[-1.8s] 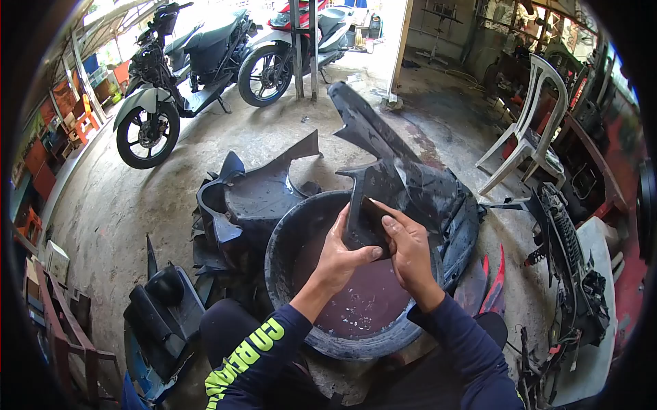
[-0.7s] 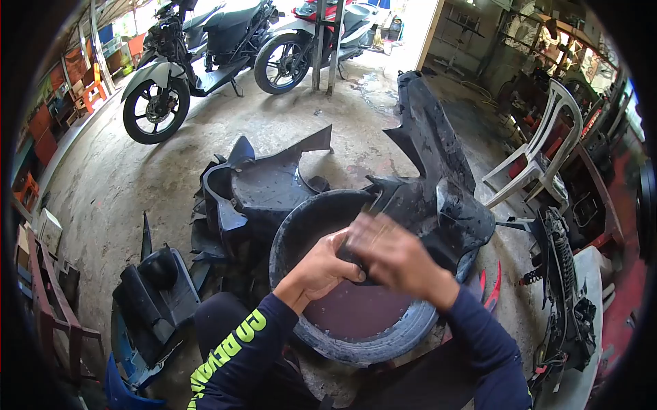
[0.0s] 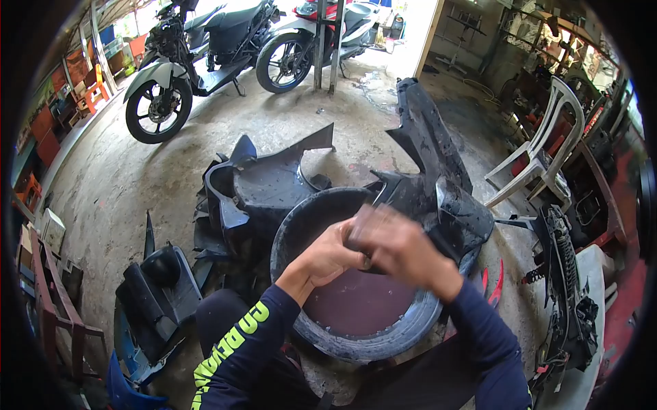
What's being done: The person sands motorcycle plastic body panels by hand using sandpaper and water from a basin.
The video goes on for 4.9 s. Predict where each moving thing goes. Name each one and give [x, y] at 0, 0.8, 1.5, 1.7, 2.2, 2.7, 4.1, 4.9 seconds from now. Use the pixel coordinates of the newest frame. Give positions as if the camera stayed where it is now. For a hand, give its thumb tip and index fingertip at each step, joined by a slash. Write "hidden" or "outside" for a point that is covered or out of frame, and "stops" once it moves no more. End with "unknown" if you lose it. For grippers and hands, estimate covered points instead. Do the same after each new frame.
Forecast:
large black plastic fairing panel: [431, 197] [431, 201] [433, 206] [433, 206] [437, 207] [437, 208] [413, 223] [408, 224]
small piece of sandpaper: [360, 222] [364, 221] [369, 217] [363, 220] [367, 209] [364, 210] [355, 228] [361, 227]
left hand: [370, 265]/[382, 224] [369, 270]/[380, 223] [367, 271]/[381, 227] [366, 271]/[381, 226] [364, 267]/[378, 222] [366, 267]/[380, 222] [345, 240]/[359, 223] [348, 250]/[360, 227]
right hand: [375, 249]/[360, 231] [381, 250]/[362, 237] [383, 247]/[366, 237] [382, 259]/[362, 246] [379, 245]/[364, 232] [378, 243]/[364, 232] [368, 242]/[357, 228] [371, 240]/[362, 227]

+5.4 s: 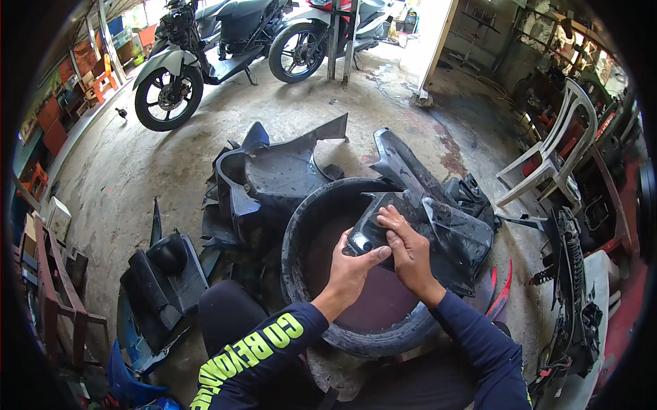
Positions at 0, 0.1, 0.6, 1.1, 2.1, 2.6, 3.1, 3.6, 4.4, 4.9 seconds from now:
large black plastic fairing panel: [426, 217] [425, 217] [440, 203] [459, 199] [468, 202] [460, 202] [453, 207] [453, 204] [456, 210] [457, 208]
small piece of sandpaper: [382, 216] [373, 219] [364, 213] [370, 212] [407, 185] [397, 187] [386, 196] [386, 193] [396, 184] [397, 185]
left hand: [386, 249]/[371, 223] [383, 253]/[371, 226] [386, 260]/[378, 220] [389, 265]/[385, 216] [396, 256]/[389, 215] [389, 256]/[382, 216] [382, 262]/[373, 222] [384, 264]/[375, 223] stops
right hand: [391, 230]/[381, 216] [388, 233]/[375, 219] [380, 247]/[362, 232] [388, 253]/[368, 232] [417, 204]/[409, 187] [407, 199]/[401, 187] [399, 210]/[392, 198] [402, 201]/[393, 190] [405, 194]/[403, 185] [401, 200]/[396, 191]

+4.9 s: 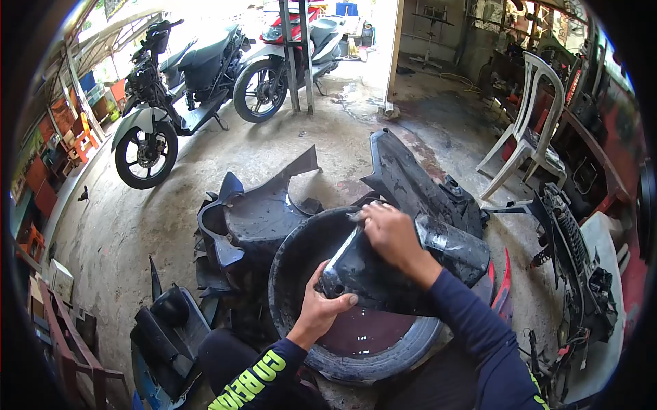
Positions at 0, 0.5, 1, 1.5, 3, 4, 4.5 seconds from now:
large black plastic fairing panel: [419, 225] [412, 223] [408, 222] [405, 224] [400, 226] [406, 226] [415, 228]
small piece of sandpaper: [357, 216] [352, 225] [338, 238] [336, 243] [337, 246] [347, 227] [360, 214]
right hand: [363, 230]/[357, 222] [365, 230]/[356, 220] [355, 242]/[347, 237] [354, 250]/[346, 241] [349, 262]/[342, 250] [363, 232]/[353, 228] [377, 217]/[368, 213]

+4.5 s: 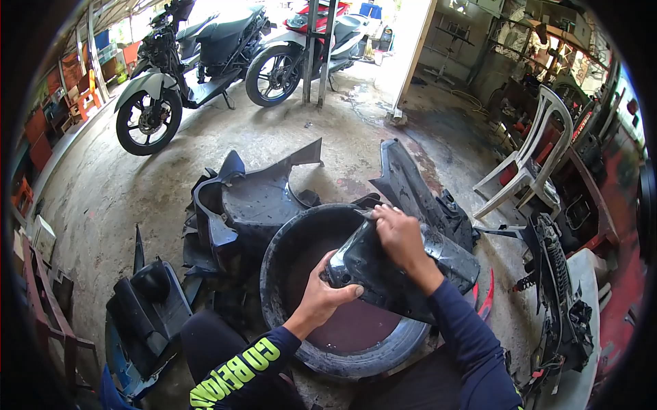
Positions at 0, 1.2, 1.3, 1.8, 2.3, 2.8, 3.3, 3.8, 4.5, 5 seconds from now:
large black plastic fairing panel: [423, 235] [418, 232] [420, 234] [425, 234] [429, 234] [429, 232] [424, 233] [424, 236] [402, 234] [403, 235]
small piece of sandpaper: [368, 213] [350, 231] [362, 219] [367, 217] [372, 212] [370, 214] [369, 215] [374, 214] hidden hidden
left hand: [362, 289]/[352, 250] [359, 288]/[349, 252] [362, 288]/[354, 251] [364, 287]/[354, 250] [362, 290]/[351, 250] [363, 291]/[356, 252] [362, 285]/[353, 249] [352, 285]/[345, 250] [346, 284]/[328, 272] [309, 273]/[304, 277]
right hand: [384, 218]/[375, 213] [366, 237]/[357, 229] [375, 225]/[370, 218] [378, 225]/[371, 218] [385, 219]/[378, 212] [380, 223]/[377, 212] [379, 222]/[375, 212] [382, 218]/[377, 214] [392, 279]/[380, 264] [394, 298]/[384, 285]

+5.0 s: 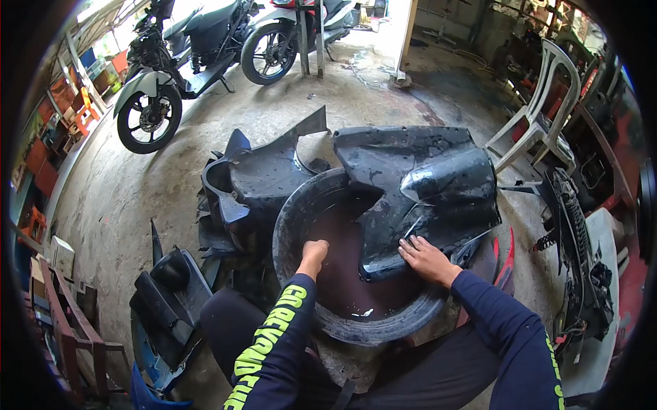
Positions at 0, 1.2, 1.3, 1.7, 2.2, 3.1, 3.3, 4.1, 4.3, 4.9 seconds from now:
large black plastic fairing panel: [416, 193] [412, 194] [412, 194] [410, 193] [410, 194] [407, 153] [394, 136] [367, 159] [361, 176] [368, 211]
left hand: [324, 240]/[320, 246] [367, 231]/[352, 211] [376, 234]/[353, 214] [379, 256]/[350, 234] [371, 260]/[351, 263] [364, 201]/[345, 179] [323, 173]/[303, 146] [259, 186]/[245, 154] [235, 192]/[223, 157] [320, 171]/[312, 149]
right hand: [412, 259]/[401, 246] [407, 257]/[396, 243] [407, 256]/[397, 243] [410, 255]/[396, 243] [410, 256]/[395, 242] [408, 229]/[400, 197] [405, 225]/[396, 202] [394, 275]/[394, 272] [385, 283]/[384, 281] [422, 202]/[416, 187]

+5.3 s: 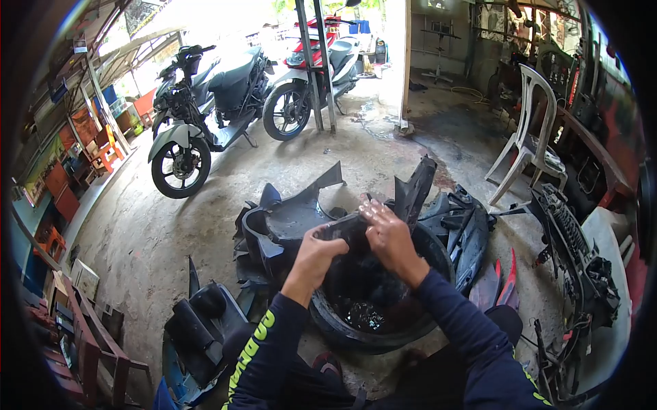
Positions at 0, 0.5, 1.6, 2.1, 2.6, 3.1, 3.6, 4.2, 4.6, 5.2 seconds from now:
large black plastic fairing panel: [370, 258] [374, 253] [375, 249] [370, 252] [382, 258] [379, 260] [378, 241] [370, 244] [377, 243] [378, 242]
small piece of sandpaper: [366, 210] [348, 218] [357, 205] [352, 201] [357, 212] [352, 216] [346, 220] [367, 204] [378, 201] [372, 196]
left hand: [345, 243]/[348, 230] [357, 244]/[361, 229] [358, 229]/[361, 210] [359, 220]/[361, 206] [366, 235]/[367, 217] [359, 239]/[362, 219] [349, 234]/[354, 215] [340, 241]/[345, 220] [345, 243]/[349, 221] [347, 245]/[351, 221]
right hand: [370, 224]/[363, 206] [369, 234]/[352, 214] [373, 216]/[359, 201] [372, 204]/[360, 193] [376, 224]/[361, 210] [371, 232]/[357, 210] [371, 230]/[360, 204] [374, 222]/[370, 201] [380, 215]/[375, 199] [380, 212]/[371, 194]

